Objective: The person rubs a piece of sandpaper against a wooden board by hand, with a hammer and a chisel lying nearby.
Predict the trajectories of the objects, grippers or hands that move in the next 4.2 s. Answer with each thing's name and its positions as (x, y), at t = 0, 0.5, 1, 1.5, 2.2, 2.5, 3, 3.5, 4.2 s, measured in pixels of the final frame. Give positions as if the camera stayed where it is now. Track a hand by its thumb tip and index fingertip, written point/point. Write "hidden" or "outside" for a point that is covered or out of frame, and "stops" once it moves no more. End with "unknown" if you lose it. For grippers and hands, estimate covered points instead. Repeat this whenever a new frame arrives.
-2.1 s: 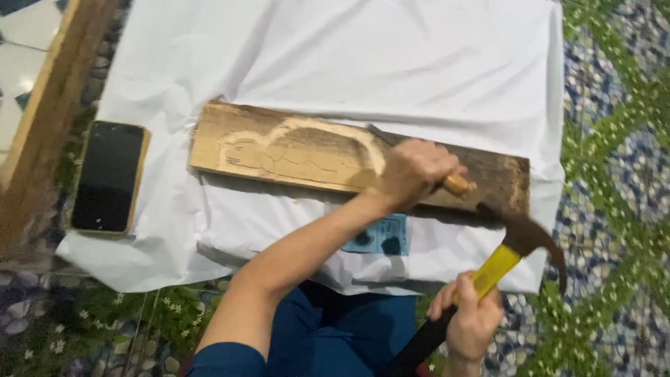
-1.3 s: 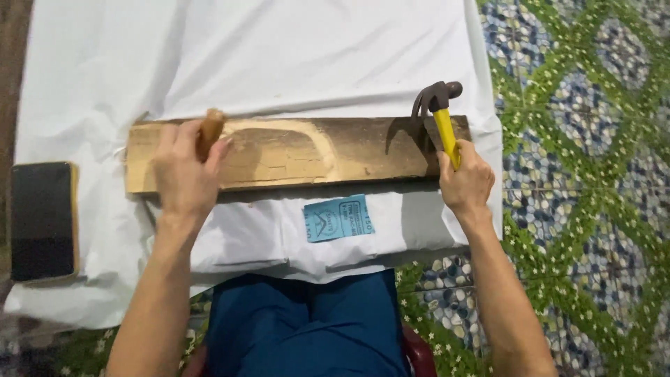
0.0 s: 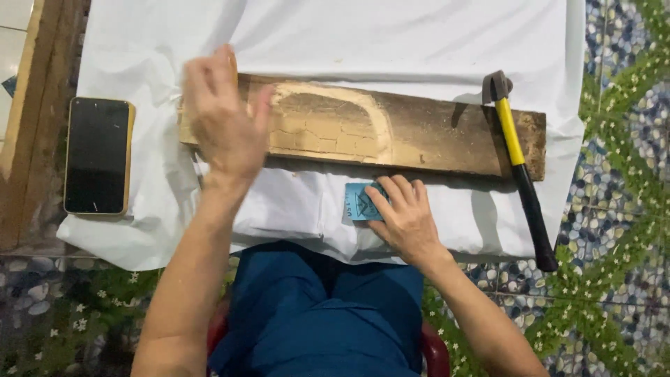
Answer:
blue sandpaper piece: (374, 202) (413, 134) (402, 114) (407, 127) (407, 118) (404, 120) (405, 129) (402, 113) (409, 128)
left hand: (273, 83)/(226, 49) (363, 131)/(356, 113) (360, 123)/(353, 109) stops
right hand: (368, 221)/(370, 189) (416, 149)/(393, 139) (382, 134)/(379, 124) (387, 142)/(381, 134) (384, 132)/(381, 123) (385, 130)/(378, 127) (381, 147)/(379, 136) (381, 130)/(379, 117) (396, 142)/(384, 142)

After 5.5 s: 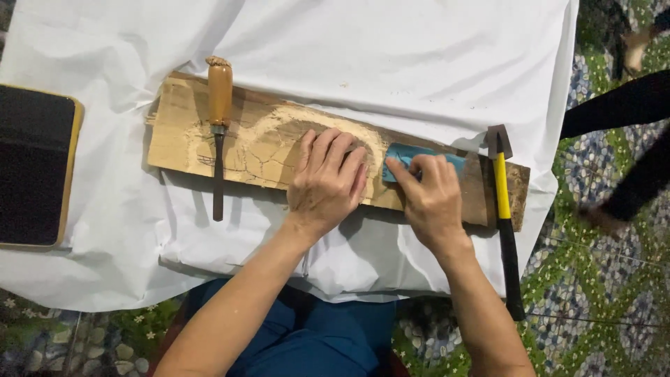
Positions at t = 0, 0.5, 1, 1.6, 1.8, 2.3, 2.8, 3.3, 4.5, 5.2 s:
blue sandpaper piece: (421, 163) (415, 171) (418, 178) (406, 152) (414, 172) (417, 156) (417, 175) (419, 157) (423, 179) (428, 177)
right hand: (393, 175)/(392, 165) (385, 182)/(383, 174) (392, 189)/(386, 181) (380, 160)/(378, 151) (392, 179)/(384, 175) (399, 165)/(395, 160) (390, 186)/(386, 177) (392, 169)/(388, 159) (400, 190)/(392, 187) (398, 185)/(400, 183)

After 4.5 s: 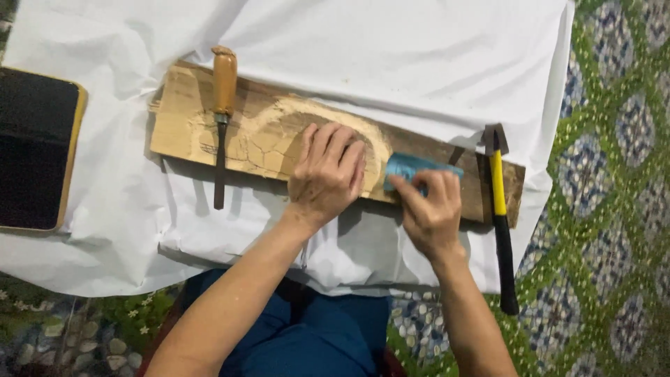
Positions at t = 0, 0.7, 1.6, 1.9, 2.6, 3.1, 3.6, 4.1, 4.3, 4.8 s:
blue sandpaper piece: (422, 173) (427, 171) (405, 269) (414, 247) (407, 190) (405, 193) (403, 194) (407, 192) (400, 195) (412, 203)
left hand: (361, 153)/(359, 147) (364, 152)/(361, 146) (412, 249)/(414, 223) (404, 229)/(405, 197) (369, 185)/(371, 182) (370, 185)/(370, 181) (371, 185)/(371, 181) (370, 185)/(370, 182) (371, 184)/(372, 181) (372, 186)/(377, 182)
right hand: (399, 183)/(392, 180) (398, 178)/(399, 177) (434, 259)/(417, 214) (403, 240)/(416, 220) (396, 189)/(391, 189) (399, 195)/(390, 193) (399, 194)/(390, 194) (400, 190)/(391, 191) (394, 194)/(387, 194) (398, 199)/(387, 199)

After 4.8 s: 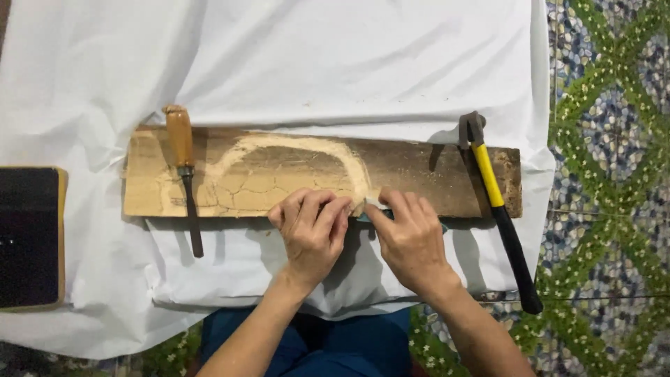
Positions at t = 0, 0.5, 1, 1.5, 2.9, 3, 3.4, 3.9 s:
blue sandpaper piece: (394, 214) (390, 215) (383, 212) (388, 202) (387, 192) (383, 198) (381, 185) (376, 195)
right hand: (378, 213)/(367, 214) (379, 212)/(366, 213) (377, 211)/(364, 213) (382, 200)/(373, 202) (367, 193)/(366, 192) (372, 198)/(367, 202) (360, 189)/(363, 189) (363, 196)/(360, 201)

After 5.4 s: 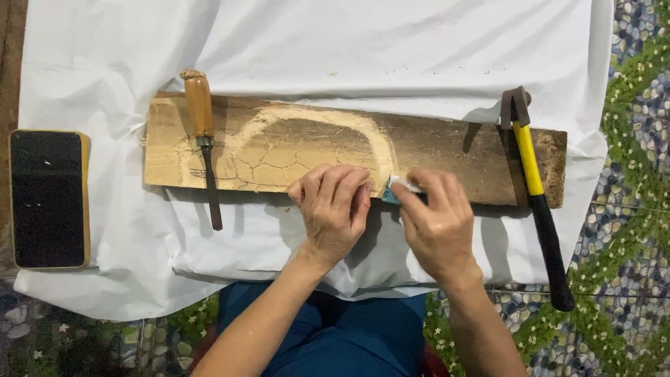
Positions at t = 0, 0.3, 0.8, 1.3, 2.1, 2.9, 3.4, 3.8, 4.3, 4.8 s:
blue sandpaper piece: (408, 191) (429, 198) (440, 219) (438, 217) (442, 216) (432, 200) (408, 191) (404, 204) (404, 204) (410, 199)
left hand: (369, 184)/(369, 173) (390, 196)/(389, 183) (380, 155)/(377, 156) (383, 177)/(383, 174) (385, 197)/(390, 191) (383, 198)/(383, 188) (374, 197)/(375, 189) (370, 195)/(372, 190) (371, 194)/(373, 189) (380, 196)/(377, 190)
right hand: (407, 192)/(395, 191) (427, 201)/(417, 195) (436, 216)/(430, 206) (432, 213)/(427, 205) (436, 213)/(432, 204) (429, 198)/(418, 193) (407, 189)/(393, 188) (399, 202)/(388, 201) (400, 205)/(386, 205) (412, 199)/(394, 194)

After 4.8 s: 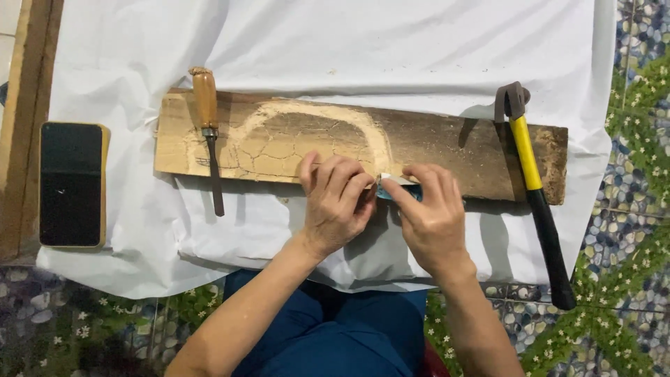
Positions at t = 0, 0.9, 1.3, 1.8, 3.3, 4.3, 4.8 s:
blue sandpaper piece: (403, 190) (393, 199) (399, 195) (409, 153) (401, 157) (416, 156) (417, 159)
left hand: (375, 187)/(371, 181) (363, 187)/(357, 170) (367, 189)/(358, 172) (371, 184)/(356, 162) (373, 178)/(359, 166) stops
right hand: (405, 190)/(388, 185) (385, 197)/(374, 193) (394, 192)/(380, 189) (393, 151)/(385, 153) (374, 168)/(377, 163) (399, 161)/(385, 147) (395, 158)/(374, 153)

